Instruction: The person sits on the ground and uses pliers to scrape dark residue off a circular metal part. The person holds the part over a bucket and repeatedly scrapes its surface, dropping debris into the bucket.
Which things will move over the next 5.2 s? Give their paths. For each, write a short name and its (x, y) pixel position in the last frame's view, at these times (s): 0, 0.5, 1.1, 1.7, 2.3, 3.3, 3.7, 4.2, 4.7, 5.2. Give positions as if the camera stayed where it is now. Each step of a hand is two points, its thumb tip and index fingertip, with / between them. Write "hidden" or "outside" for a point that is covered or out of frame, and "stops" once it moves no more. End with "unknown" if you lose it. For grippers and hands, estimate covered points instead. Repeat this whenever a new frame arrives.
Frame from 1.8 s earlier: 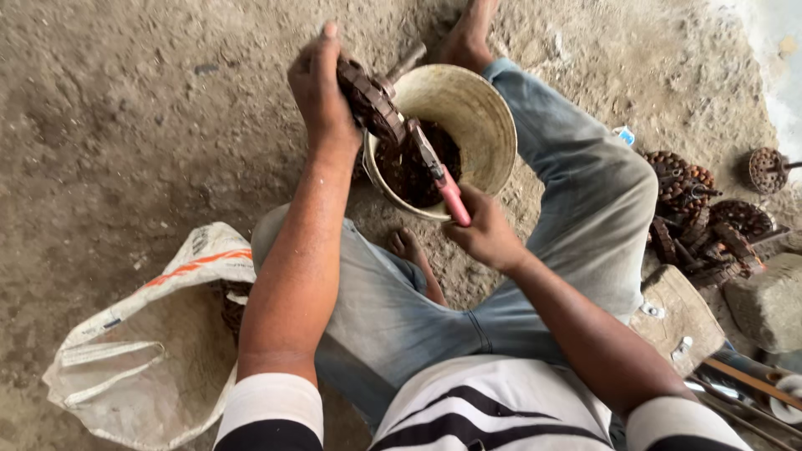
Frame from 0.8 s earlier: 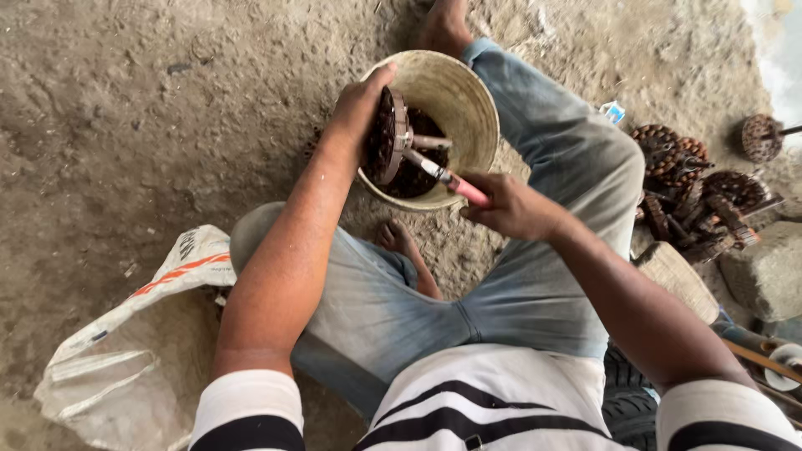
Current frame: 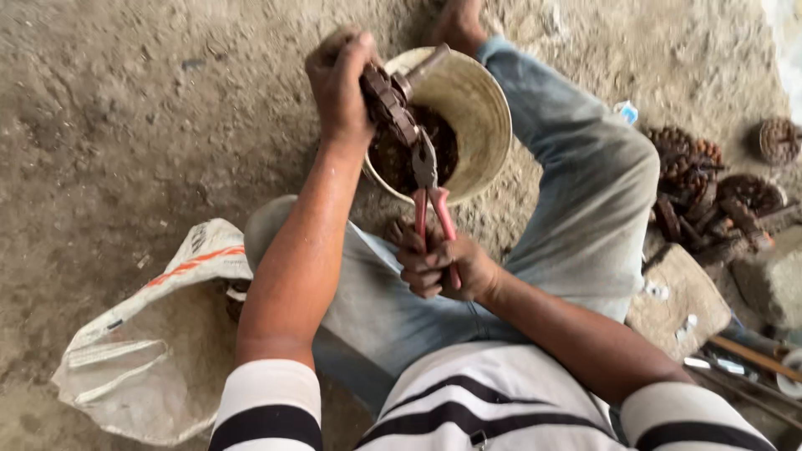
dark circular metal motor stator with shaft: (390, 105) (385, 117) (384, 129) (393, 140) (394, 110) (387, 110) (395, 107) (406, 97) (403, 92) (398, 108)
red-handled pliers: (430, 194) (449, 184) (483, 166) (463, 164) (426, 198) (448, 197) (429, 179) (431, 164) (444, 186) (473, 166)
left hand: (363, 50)/(364, 71) (365, 61)/(365, 70) (388, 64)/(393, 82) (407, 82)/(410, 91) (368, 42)/(374, 66) (349, 42)/(363, 70) (353, 43)/(346, 94) (375, 54)/(367, 94) (410, 56)/(389, 65) (417, 64)/(378, 83)
right hand: (437, 272)/(427, 255) (473, 225)/(468, 202) (503, 200)/(496, 151) (485, 181)/(483, 145) (418, 255)/(429, 254) (444, 248)/(442, 237) (431, 222)/(410, 195) (434, 192)/(397, 201) (430, 242)/(432, 232) (478, 171)/(503, 155)

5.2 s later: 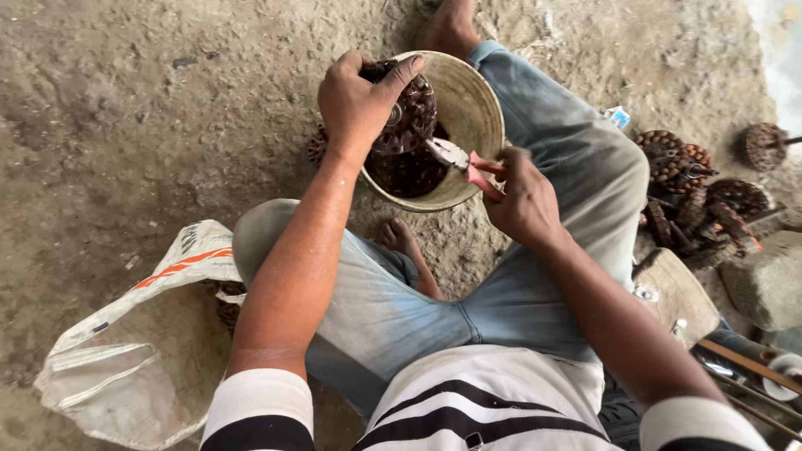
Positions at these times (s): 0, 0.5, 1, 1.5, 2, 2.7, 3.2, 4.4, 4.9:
dark circular metal motor stator with shaft: (397, 108) (388, 88) (394, 83) (377, 99) (364, 97) (396, 112) (378, 103) (382, 99) (393, 110)
red-handled pliers: (471, 167) (442, 195) (438, 163) (449, 162) (428, 177) (468, 142) (482, 144) (449, 181) (439, 172)
left hand: (416, 63)/(377, 82) (384, 45)/(360, 71) (396, 57)/(371, 68) (370, 39)/(348, 82) (312, 31)/(329, 57) (379, 40)/(372, 80) (350, 40)/(337, 86) (351, 38)/(345, 84) (362, 44)/(361, 89)
right hand: (477, 172)/(502, 155) (450, 231)/(429, 227) (465, 190)/(448, 215) (454, 181)/(471, 175) (427, 223)/(419, 199) (475, 172)/(478, 164) (475, 195)/(475, 180) (460, 245)/(439, 200) (435, 219)/(428, 194)

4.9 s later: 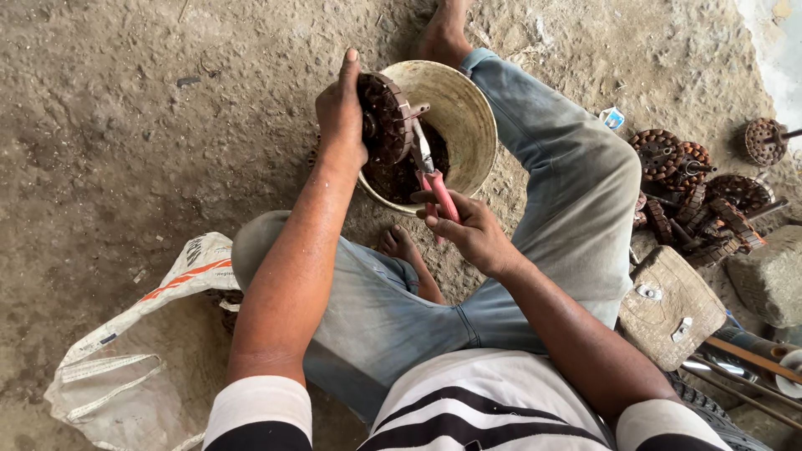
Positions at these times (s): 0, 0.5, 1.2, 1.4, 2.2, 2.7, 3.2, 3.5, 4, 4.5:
dark circular metal motor stator with shaft: (383, 118) (382, 119) (359, 119) (352, 107) (344, 96) (363, 138) (375, 149) (378, 151) (380, 161) (391, 144)
red-handled pliers: (429, 175) (431, 174) (452, 176) (488, 153) (455, 177) (435, 173) (440, 177) (444, 180) (444, 186) (442, 208)
left hand: (350, 56)/(352, 99) (347, 61)/(365, 96) (343, 67)/(329, 99) (307, 52)/(307, 101) (293, 49)/(312, 83) (365, 65)/(378, 104) (388, 83)/(388, 117) (393, 84)/(401, 109) (411, 106)/(400, 133) (403, 90)/(397, 96)
right hand: (426, 221)/(419, 197) (428, 213)/(423, 206) (459, 205)/(464, 185) (474, 190)/(479, 180) (448, 212)/(463, 218) (447, 214)/(441, 184) (457, 215)/(449, 191) (464, 218)/(454, 190) (467, 219)/(461, 199) (436, 250)/(441, 243)

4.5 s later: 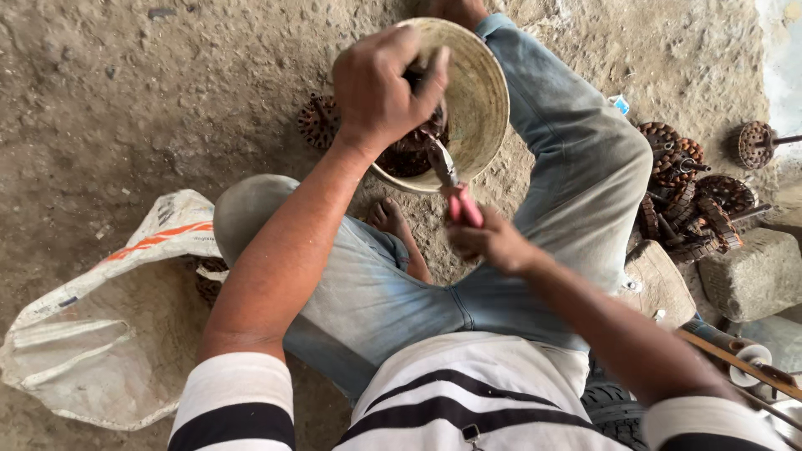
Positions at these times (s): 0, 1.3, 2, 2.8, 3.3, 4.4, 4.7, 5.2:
dark circular metal motor stator with shaft: (414, 113) (403, 109) (396, 114) (390, 115) (398, 130) (415, 102) (410, 112) (402, 140)
red-handled pliers: (454, 189) (441, 184) (467, 184) (459, 198) (465, 175) (462, 179) (455, 200) (473, 182)
left hand: (438, 52)/(426, 58) (425, 46)/(400, 72) (413, 35)/(377, 72) (408, 36)/(383, 71) (436, 66)/(409, 91) (443, 54)/(417, 78) (427, 60)/(405, 84) (437, 71)/(404, 99)
right hand: (442, 233)/(448, 226) (434, 228)/(438, 208) (475, 232)/(453, 203) (473, 243)/(446, 216) (478, 220)/(469, 188) (445, 216)/(451, 217) (445, 242)/(445, 241) (483, 217)/(479, 189)

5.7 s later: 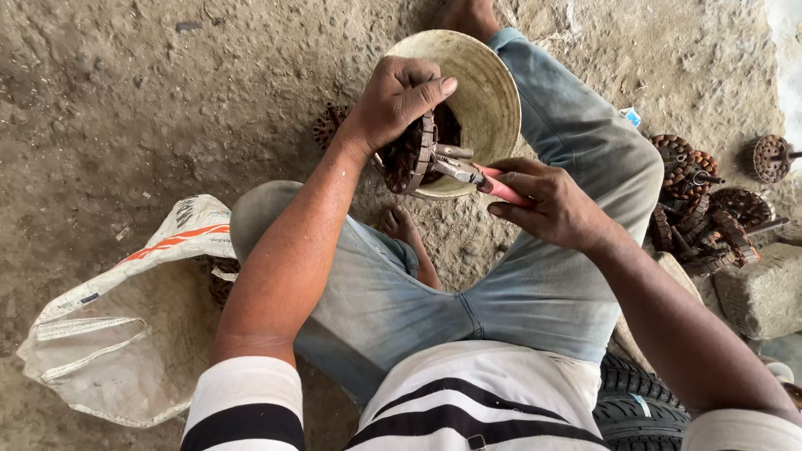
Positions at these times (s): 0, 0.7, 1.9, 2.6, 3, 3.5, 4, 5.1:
dark circular metal motor stator with shaft: (411, 150) (414, 135) (433, 126) (422, 105) (439, 112) (421, 146) (410, 99) (415, 115)
red-handled pliers: (481, 180) (479, 187) (463, 189) (458, 179) (476, 176) (465, 183) (472, 186) (466, 181)
left hand: (448, 89)/(415, 114) (449, 77)/(417, 96) (395, 44)/(436, 70) (398, 48)/(389, 81) (420, 60)/(433, 63) (477, 111)/(436, 106) (391, 35)/(384, 72) (418, 43)/(436, 75)
right hand: (493, 219)/(483, 185) (484, 219)/(481, 209) (459, 260)/(444, 234) (444, 231)/(438, 212) (453, 215)/(457, 191) (472, 194)/(475, 178) (469, 229)/(459, 204) (471, 227)/(460, 199)

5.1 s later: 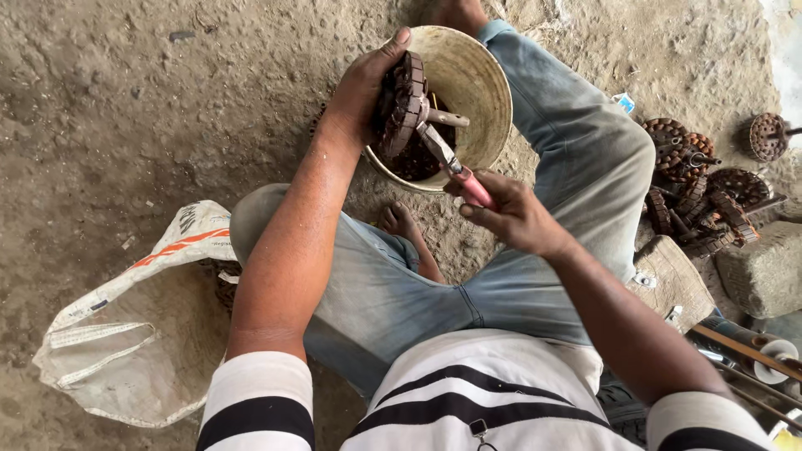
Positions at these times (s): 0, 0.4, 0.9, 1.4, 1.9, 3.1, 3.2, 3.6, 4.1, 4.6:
dark circular metal motor stator with shaft: (402, 106) (410, 122) (412, 118) (401, 100) (411, 110) (394, 121) (397, 127) (400, 132) (400, 102) (397, 104)
red-handled pliers: (456, 170) (472, 164) (461, 196) (443, 195) (455, 167) (460, 188) (460, 183) (464, 166) (445, 190) (444, 206)
left hand: (401, 34)/(421, 66) (428, 63)/(430, 102) (423, 52)/(403, 84) (360, 35)/(351, 79) (425, 50)/(399, 77) (407, 49)/(407, 81) (413, 60)/(422, 75) (418, 68)/(420, 96) (403, 46)/(389, 77) (319, 46)/(371, 62)
right hand: (463, 216)/(450, 189) (479, 201)/(475, 173) (452, 226)/(457, 219) (430, 241)/(423, 230) (461, 194)/(458, 173) (471, 234)/(453, 206) (469, 222)/(456, 196) (473, 194)/(472, 173) (431, 230)/(437, 227) (464, 254)/(445, 265)

